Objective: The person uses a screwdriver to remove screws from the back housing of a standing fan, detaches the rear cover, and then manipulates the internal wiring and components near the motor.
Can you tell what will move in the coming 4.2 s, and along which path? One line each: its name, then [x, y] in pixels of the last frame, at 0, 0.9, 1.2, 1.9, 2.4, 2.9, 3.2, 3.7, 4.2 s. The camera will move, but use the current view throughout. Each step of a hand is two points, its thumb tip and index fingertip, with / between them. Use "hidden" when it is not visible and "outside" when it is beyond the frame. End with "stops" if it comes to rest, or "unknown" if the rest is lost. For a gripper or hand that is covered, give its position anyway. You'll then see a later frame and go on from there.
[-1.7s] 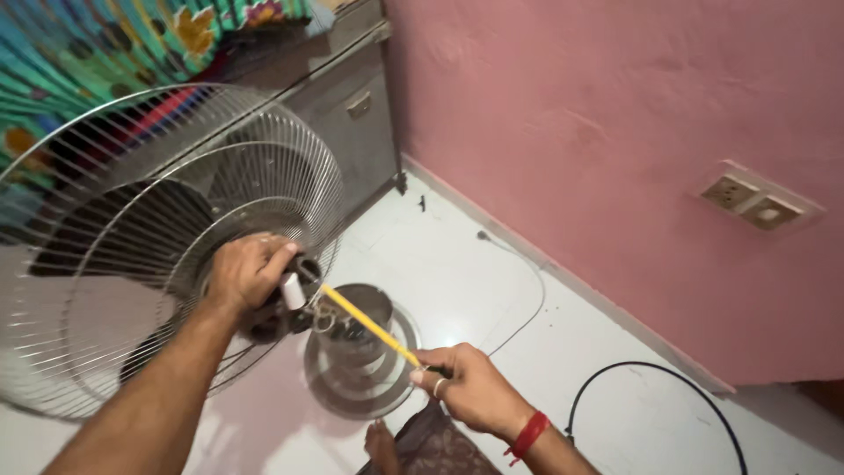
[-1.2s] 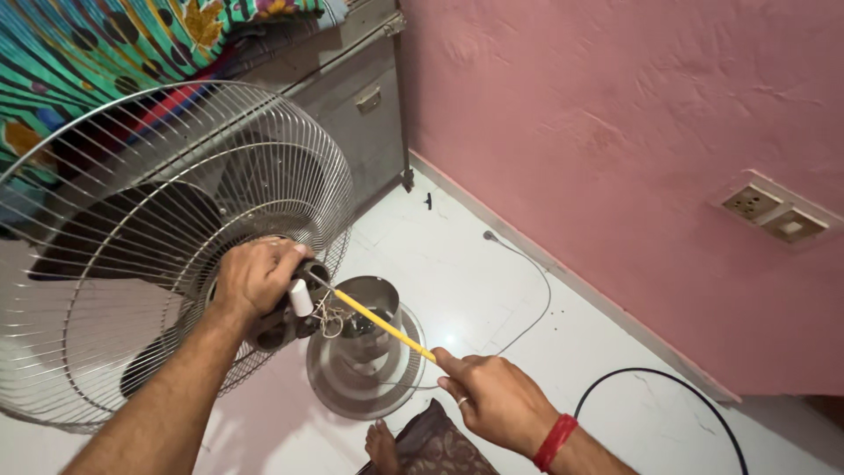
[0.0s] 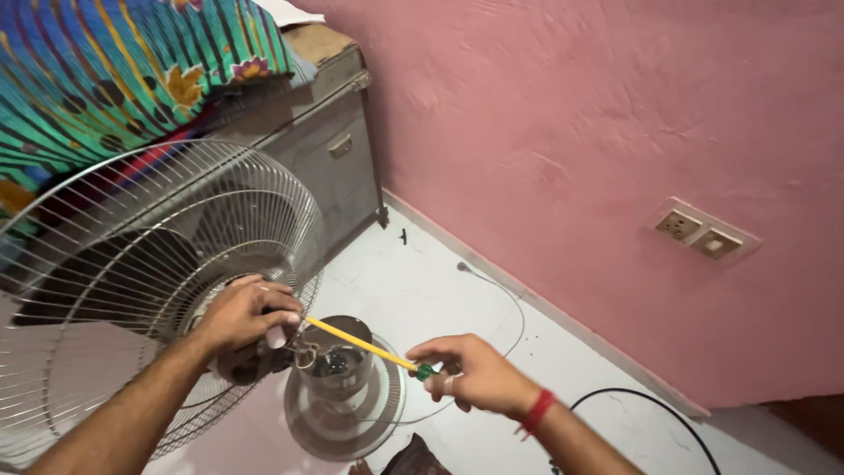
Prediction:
yellow screwdriver with green handle: [374, 350] [392, 330] [392, 332] [396, 324] [397, 335] [396, 331] [398, 332] [396, 335] [393, 338]
left hand: [294, 319]/[300, 308] [300, 314]/[300, 296] [300, 312]/[297, 306] [298, 320]/[297, 316] [297, 323]/[294, 310] [286, 336]/[294, 271] [287, 334]/[292, 266] [288, 336]/[291, 264] [266, 302]/[270, 254]
right hand: [429, 379]/[408, 358] [440, 348]/[419, 333] [437, 349]/[416, 335] [454, 342]/[423, 326] [451, 333]/[440, 338] [449, 347]/[436, 333] [454, 347]/[441, 340] [448, 350]/[445, 342] [447, 364]/[445, 346]

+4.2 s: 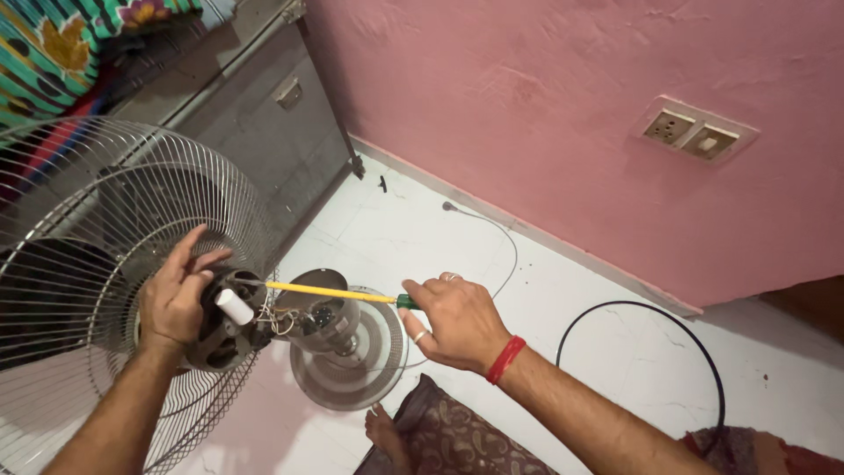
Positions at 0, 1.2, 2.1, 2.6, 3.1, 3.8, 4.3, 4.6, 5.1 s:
left hand: [204, 278]/[200, 224] [206, 274]/[214, 230] [206, 277]/[230, 246] stops
right hand: [411, 312]/[407, 293] [403, 300]/[406, 281] [401, 294]/[410, 283] [400, 296]/[420, 289] [404, 291]/[416, 280] [406, 298]/[415, 287] [407, 297]/[420, 300] [411, 298]/[418, 285] [412, 305]/[413, 285]

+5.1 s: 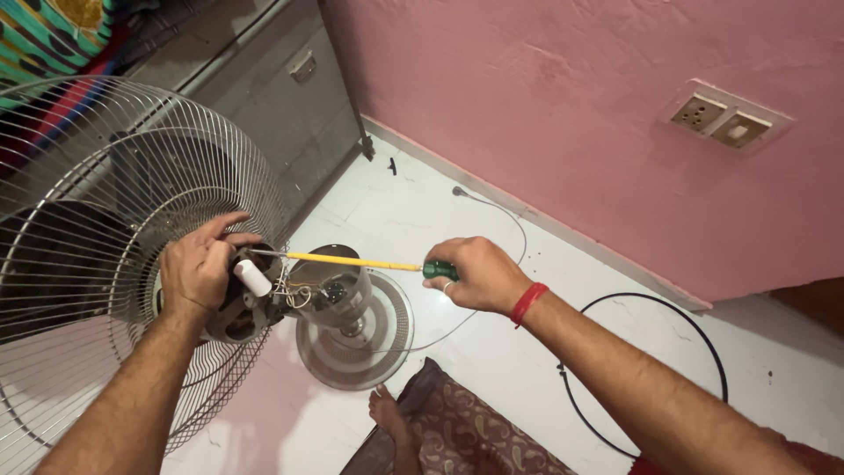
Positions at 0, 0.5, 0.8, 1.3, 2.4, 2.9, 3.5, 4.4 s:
yellow screwdriver with green handle: [363, 263] [367, 260] [367, 263] [374, 253] [370, 252] [374, 252] [396, 304] [405, 319]
left hand: [219, 244]/[243, 214] [227, 252]/[234, 198] [231, 254]/[234, 194] [251, 253]/[252, 212] [246, 232]/[232, 193] [247, 230]/[234, 191] [245, 276]/[239, 268] [328, 293]/[338, 288]
right hand: [427, 284]/[428, 265] [430, 277]/[432, 256] [429, 272]/[433, 283] [432, 265]/[435, 241] [431, 264]/[443, 251] [420, 257]/[428, 278] [454, 333]/[449, 340] [454, 349]/[467, 354]

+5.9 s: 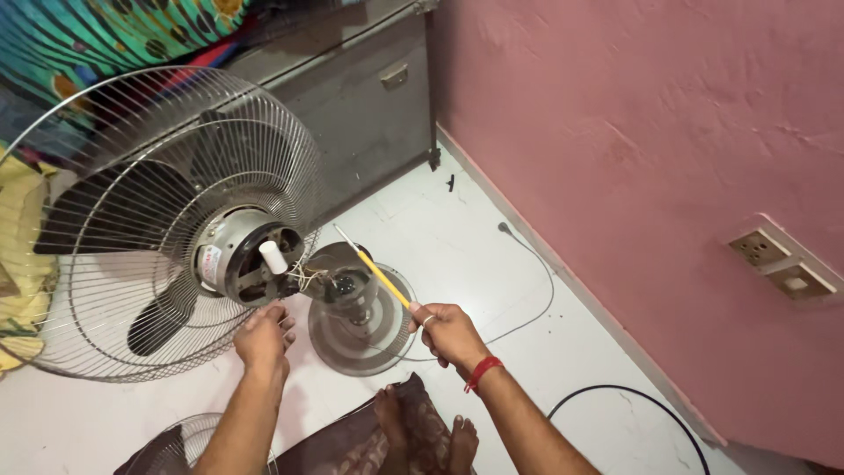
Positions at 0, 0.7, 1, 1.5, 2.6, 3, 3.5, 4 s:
yellow screwdriver with green handle: [400, 297] [414, 301] [421, 295] [427, 303] stops
left hand: [281, 308]/[281, 304] [328, 290]/[322, 291] [335, 272]/[320, 284] [340, 274]/[323, 281] [323, 273]/[337, 269] [332, 274]/[340, 272] stops
right hand: [414, 304]/[414, 334] [427, 308]/[425, 335] [433, 304]/[431, 332] [439, 313]/[438, 338] [444, 319]/[444, 343] [440, 314]/[438, 339] stops

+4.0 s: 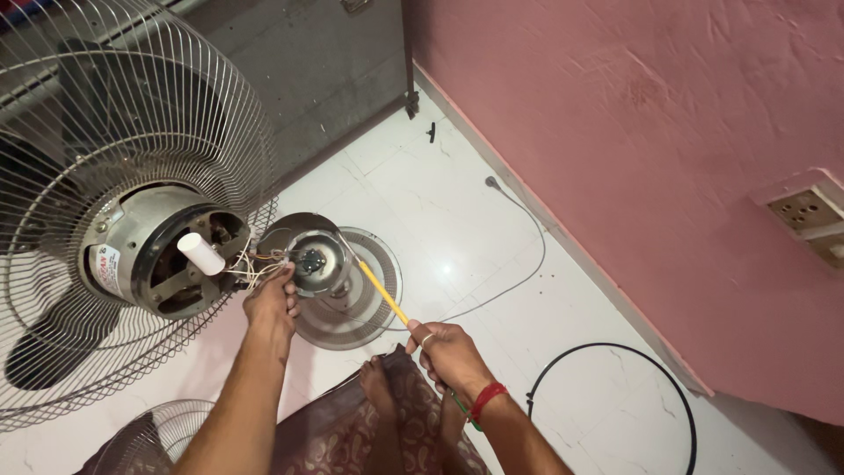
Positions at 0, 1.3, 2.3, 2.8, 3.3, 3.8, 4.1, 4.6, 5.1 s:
yellow screwdriver with green handle: [401, 314] [347, 353] [347, 383] [357, 363] [348, 352] [338, 376] [327, 388] [306, 431] [353, 447]
left hand: [291, 269]/[290, 268] [331, 306]/[345, 308] [331, 302]/[345, 300] [330, 300]/[347, 303] [331, 317]/[339, 319] [306, 326]/[321, 339] [284, 317]/[313, 331] [248, 357]/[291, 365] [318, 371]/[353, 386]
right hand: [413, 324]/[412, 355] [252, 253]/[249, 252] [246, 279]/[251, 277] [343, 336]/[354, 330] [357, 378]/[364, 392] [354, 410]/[363, 417] [348, 426]/[359, 410] outside/[331, 471] outside

